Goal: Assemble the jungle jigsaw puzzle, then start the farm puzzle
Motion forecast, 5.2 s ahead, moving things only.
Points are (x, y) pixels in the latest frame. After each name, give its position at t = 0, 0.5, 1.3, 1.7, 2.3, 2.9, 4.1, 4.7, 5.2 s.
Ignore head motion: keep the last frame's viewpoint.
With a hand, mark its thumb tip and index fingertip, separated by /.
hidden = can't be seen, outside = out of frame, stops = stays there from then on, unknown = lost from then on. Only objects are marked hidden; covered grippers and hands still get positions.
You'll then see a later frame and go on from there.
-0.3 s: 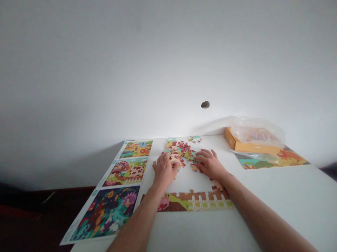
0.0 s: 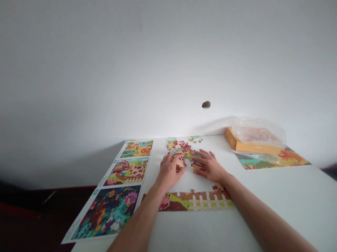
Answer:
left hand: (182, 168)/(181, 156) (178, 162)/(177, 153) (187, 172)/(189, 154) (181, 169)/(183, 156) (179, 169)/(187, 157) (186, 171)/(186, 157) (179, 160)/(177, 152) (180, 161)/(174, 148) (186, 171)/(182, 153)
right hand: (195, 171)/(192, 158) (198, 165)/(195, 152) (194, 167)/(191, 154) (199, 161)/(195, 156) (194, 171)/(190, 157) (194, 177)/(190, 161) (196, 168)/(194, 157) (196, 174)/(193, 158) (196, 166)/(199, 154)

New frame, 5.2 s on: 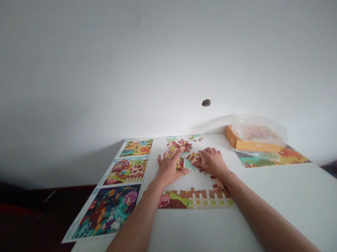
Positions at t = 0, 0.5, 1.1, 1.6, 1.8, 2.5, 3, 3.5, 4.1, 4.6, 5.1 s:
cow-spotted puzzle piece with yellow-green edge: hidden hidden hidden hidden hidden hidden (188, 161) (184, 163) (180, 156) (195, 171) (197, 177)
pale pink puzzle piece with large brown patches: hidden hidden hidden hidden hidden (192, 161) (179, 159) hidden hidden hidden hidden
left hand: (186, 170)/(182, 152) (184, 167)/(183, 154) (165, 165)/(169, 153) (164, 167)/(163, 153) (161, 165)/(158, 153) (187, 171)/(187, 155) (170, 163)/(176, 152) (183, 169)/(183, 160) (180, 159)/(175, 154) (194, 176)/(193, 165) (192, 170)/(196, 168)
right hand: (196, 165)/(199, 152) (196, 167)/(195, 154) (203, 166)/(193, 156) (205, 175)/(196, 153) (205, 171)/(199, 151) (195, 169)/(192, 155) (209, 165)/(201, 151) (196, 167)/(192, 159) (198, 164)/(195, 155) (195, 167)/(194, 164) (198, 170)/(196, 162)

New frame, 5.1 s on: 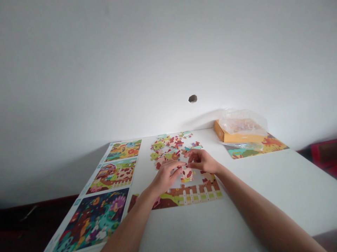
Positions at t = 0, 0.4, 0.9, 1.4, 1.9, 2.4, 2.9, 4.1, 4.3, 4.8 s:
cow-spotted puzzle piece with yellow-green edge: (187, 174) (196, 176) (198, 177) (195, 150) (192, 150) hidden hidden hidden hidden hidden
pale pink puzzle piece with large brown patches: hidden (161, 163) (161, 163) (165, 163) (169, 162) (174, 162) (186, 171) (193, 175) stops
left hand: (182, 168)/(186, 165) (189, 185)/(192, 174) (189, 185)/(193, 177) (164, 161)/(169, 155) (164, 163)/(160, 155) (175, 166)/(176, 152) (185, 176)/(189, 159) (189, 181)/(190, 171) (189, 182)/(190, 172) (192, 189)/(192, 172)
right hand: (187, 167)/(186, 159) (197, 169)/(192, 168) (199, 173)/(195, 171) (194, 150)/(193, 150) (201, 152)/(202, 155) (207, 175)/(211, 170) (188, 167)/(194, 169) (195, 170)/(199, 170) (196, 170)/(199, 171) (198, 171)/(200, 172)

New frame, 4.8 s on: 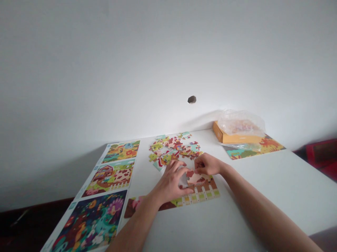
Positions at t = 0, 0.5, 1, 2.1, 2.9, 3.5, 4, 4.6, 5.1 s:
cow-spotted puzzle piece with yellow-green edge: hidden hidden hidden hidden hidden hidden (186, 154) (180, 162) (179, 159)
left hand: (191, 190)/(191, 173) (193, 192)/(190, 173) (192, 191)/(196, 184) (194, 187)/(193, 175) (192, 187)/(192, 161) (192, 187)/(193, 164) (166, 164)/(168, 158) (175, 163)/(177, 156) (175, 162)/(176, 157)
right hand: (197, 172)/(199, 173) (196, 174)/(198, 173) (197, 177)/(200, 170) (193, 181)/(198, 176) (192, 172)/(201, 167) (195, 162)/(204, 163) (189, 158)/(188, 150) (186, 167)/(180, 157) (185, 161)/(184, 153)

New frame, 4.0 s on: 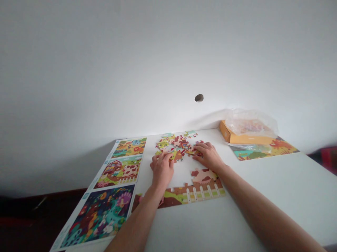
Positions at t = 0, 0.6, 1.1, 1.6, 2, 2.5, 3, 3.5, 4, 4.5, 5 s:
cow-spotted puzzle piece with yellow-green edge: (191, 153) (186, 161) (185, 157) (186, 177) (186, 179) (186, 179) (186, 178) (185, 177) (185, 178) (184, 175) (163, 156)
left hand: (171, 161)/(173, 156) (181, 161)/(183, 154) (180, 160)/(181, 155) (183, 169)/(185, 164) (185, 176)/(186, 171) (190, 190)/(190, 173) (190, 187)/(191, 175) (191, 188)/(189, 171) (187, 188)/(185, 171) (183, 168)/(183, 167) (159, 153)/(158, 150)
right hand: (194, 156)/(194, 148) (192, 166)/(186, 156) (191, 160)/(189, 152) (189, 172)/(190, 172) (196, 168)/(191, 166) (199, 164)/(195, 164) (203, 172)/(205, 171) (188, 186)/(197, 174) (203, 180)/(207, 174) stops

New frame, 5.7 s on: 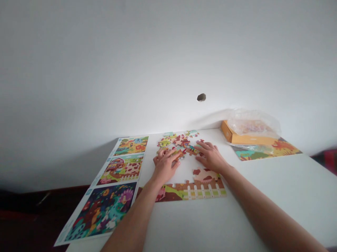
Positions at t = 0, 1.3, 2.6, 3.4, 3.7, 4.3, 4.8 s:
pink puzzle piece with dark red markings: hidden hidden (191, 157) (188, 158) (187, 158) (187, 173) (188, 177)
left hand: (177, 162)/(180, 154) (173, 159)/(176, 155) (177, 158)/(180, 154) (182, 161)/(184, 153) (181, 161)/(183, 154) (184, 169)/(186, 167) (186, 173)/(186, 173)
right hand: (198, 157)/(194, 148) (193, 159)/(190, 153) (198, 165)/(189, 150) (194, 157)/(192, 149) (194, 157)/(192, 151) (192, 169)/(191, 169) (191, 172)/(192, 173)

